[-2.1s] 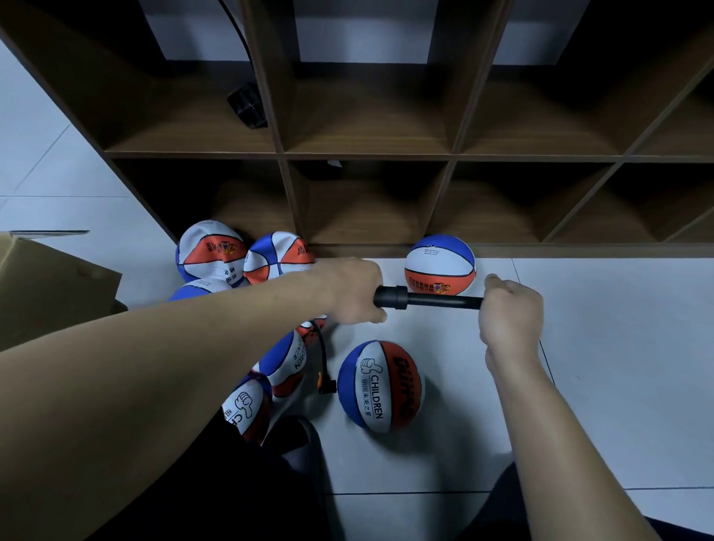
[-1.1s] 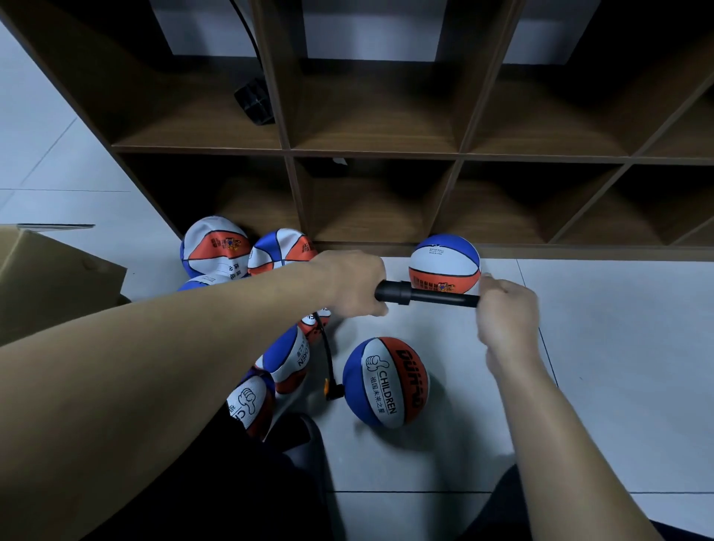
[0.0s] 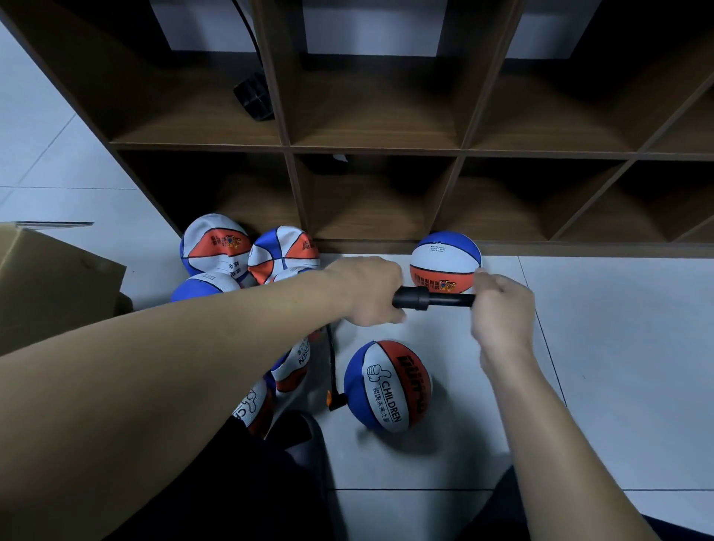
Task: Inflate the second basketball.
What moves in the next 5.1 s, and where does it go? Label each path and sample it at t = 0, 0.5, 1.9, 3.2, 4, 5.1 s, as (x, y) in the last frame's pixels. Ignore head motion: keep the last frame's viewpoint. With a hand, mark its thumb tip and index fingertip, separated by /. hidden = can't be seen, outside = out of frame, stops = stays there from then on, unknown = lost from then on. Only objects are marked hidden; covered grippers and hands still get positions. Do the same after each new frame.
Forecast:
right hand: (480, 272)/(484, 303) (481, 274)/(470, 302) (446, 284)/(439, 311) (435, 284)/(425, 305) (452, 289)/(448, 313) (461, 283)/(450, 300)

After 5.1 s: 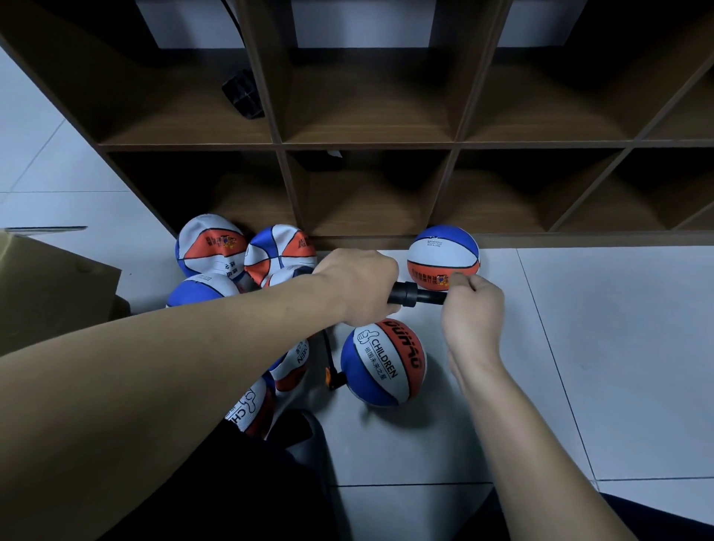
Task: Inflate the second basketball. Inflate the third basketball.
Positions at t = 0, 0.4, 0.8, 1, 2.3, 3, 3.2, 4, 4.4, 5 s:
black hand pump with hose: (397, 293) (400, 298) (391, 285) (393, 282) (395, 282) (391, 280) (381, 261) (353, 309) (379, 311) (389, 318)
blue, white and orange basketball: (384, 363) (384, 363) (384, 363) (384, 363) (384, 363) (384, 363) (384, 363) (416, 350) (415, 354) (414, 359)
left hand: (396, 297)/(376, 293) (401, 304)/(380, 297) (389, 301)/(366, 294) (391, 287)/(371, 288) (396, 291)/(371, 286) (397, 291)/(379, 286) (384, 276)/(371, 271) (361, 325)/(344, 323) (402, 317)/(385, 339) (399, 346)/(389, 344)
right hand: (457, 278)/(446, 295) (432, 271)/(421, 291) (499, 272)/(503, 285) (489, 273)/(499, 296) (475, 275)/(477, 299) (416, 250)/(419, 265) (364, 325)/(366, 310) (393, 362)/(414, 314) (381, 361)/(418, 315) (381, 373)/(410, 320)

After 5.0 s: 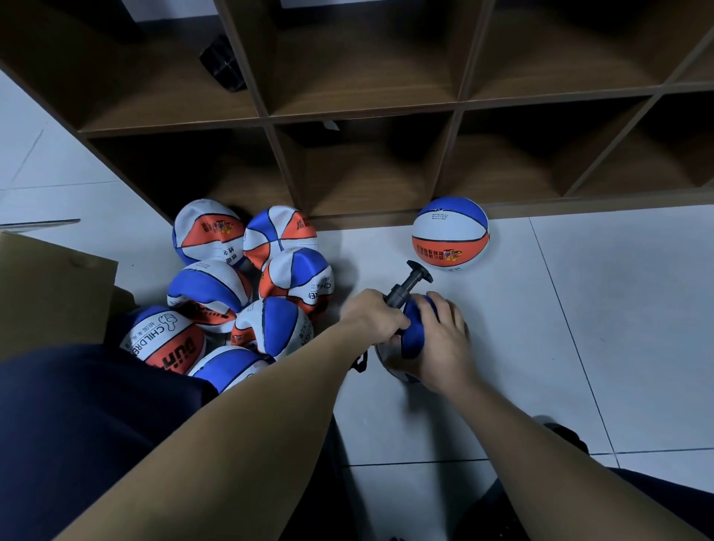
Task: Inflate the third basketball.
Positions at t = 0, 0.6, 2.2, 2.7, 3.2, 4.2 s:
black hand pump with hose: (393, 298) (387, 246) (346, 195) (135, 298) (122, 324) (230, 223)
blue, white and orange basketball: (421, 339) (424, 339) (527, 227) stops
deflated blue, white and orange basketball: (229, 373) (229, 373) (229, 373) (229, 373) (129, 465) (198, 429)
left hand: (404, 326)/(393, 324) (399, 280)/(387, 271) (360, 219)/(343, 208) (156, 326)/(130, 322) (136, 354)/(113, 358) (240, 259)/(231, 248)
right hand: (386, 354)/(415, 299) (401, 381)/(425, 297) (443, 253)/(454, 239) (246, 385)/(257, 360) (189, 415)/(226, 357) (267, 351)/(297, 319)

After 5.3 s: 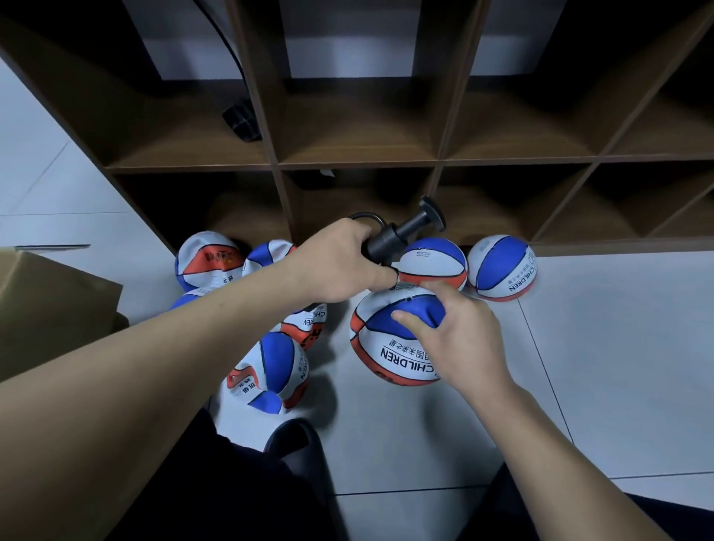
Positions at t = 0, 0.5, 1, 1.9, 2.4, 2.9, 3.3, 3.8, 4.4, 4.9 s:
black hand pump with hose: (382, 245) (385, 256) (383, 278) (386, 290) (379, 291) (373, 292) (380, 301) (369, 304) (388, 311) (375, 308)
deflated blue, white and orange basketball: (402, 334) (405, 336) (412, 349) (409, 366) (410, 351) (399, 364) stops
left hand: (392, 279)/(374, 269) (393, 290)/(376, 282) (401, 299)/(381, 301) (396, 313)/(375, 322) (397, 314)/(370, 317) (380, 310)/(360, 303) (379, 315)/(365, 309) (368, 319)/(343, 313) (389, 311)/(366, 312) (370, 318)/(349, 311)
right hand: (396, 309)/(421, 283) (399, 309)/(422, 276) (404, 317)/(423, 307) (387, 335)/(420, 340) (395, 339)/(414, 306) (406, 367)/(403, 349) (458, 272)/(423, 295) (473, 289)/(473, 316) (433, 289)/(421, 314) (475, 311)/(466, 317)

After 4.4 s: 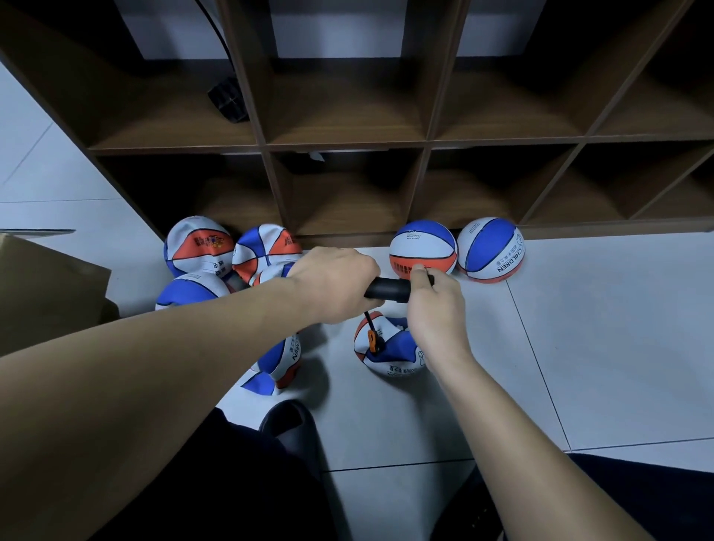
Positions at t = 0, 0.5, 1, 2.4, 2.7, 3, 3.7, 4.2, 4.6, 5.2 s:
black hand pump with hose: (377, 288) (365, 287) (356, 283) (346, 266) (349, 269) (348, 270) (361, 281) (360, 283) (371, 289) (364, 284)
deflated blue, white and orange basketball: (390, 345) (390, 345) (390, 345) (383, 319) (392, 330) (389, 329) (394, 339) stops
left hand: (379, 289)/(356, 289) (360, 296)/(339, 289) (356, 295)/(339, 287) (347, 280)/(328, 276) (350, 284)/(330, 279) (349, 286)/(330, 280) (359, 295)/(344, 285) (356, 300)/(334, 294) (374, 295)/(352, 294) (364, 293)/(347, 288)
right hand: (422, 266)/(410, 291) (463, 288)/(454, 294) (431, 260)/(392, 268) (384, 327)/(388, 325) (389, 334)/(393, 333) (387, 338)/(392, 335) (439, 276)/(423, 283) (458, 256)/(455, 285) (433, 265)/(431, 294) (386, 343)/(391, 336)

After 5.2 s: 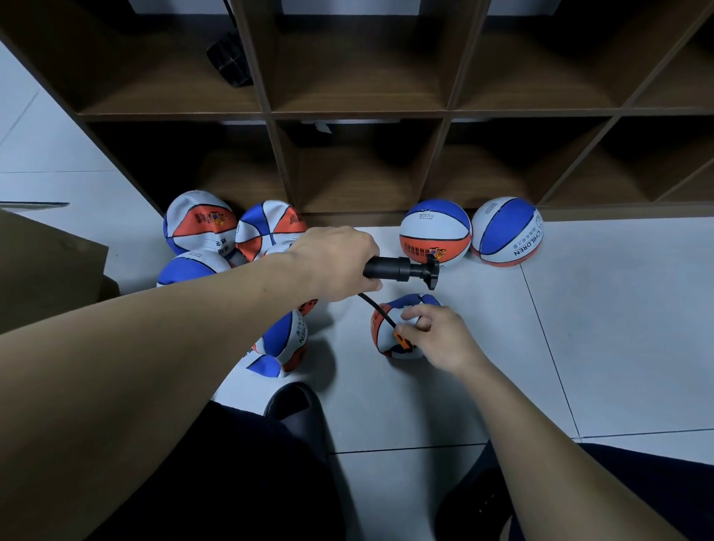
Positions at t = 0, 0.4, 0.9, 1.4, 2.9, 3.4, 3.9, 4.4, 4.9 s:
black hand pump with hose: (377, 268) (375, 267) (375, 266) (383, 270) (378, 263) (391, 288) (394, 289) stops
deflated blue, white and orange basketball: (406, 326) (406, 325) (407, 326) (414, 329) (408, 327) (412, 321) stops
left hand: (378, 277)/(359, 272) (376, 277)/(358, 272) (374, 277)/(358, 271) (382, 282)/(362, 275) (379, 273)/(358, 269) (399, 307)/(385, 307) (404, 311)/(406, 305) (405, 306)/(391, 310) (404, 308)/(386, 310)
right hand: (398, 328)/(402, 322) (396, 334)/(397, 340) (405, 325)/(405, 315) (436, 247)/(423, 267) (400, 342)/(412, 336) (410, 329)/(415, 323) (415, 320)/(419, 314) (410, 324)/(416, 324) (407, 324)/(418, 320)

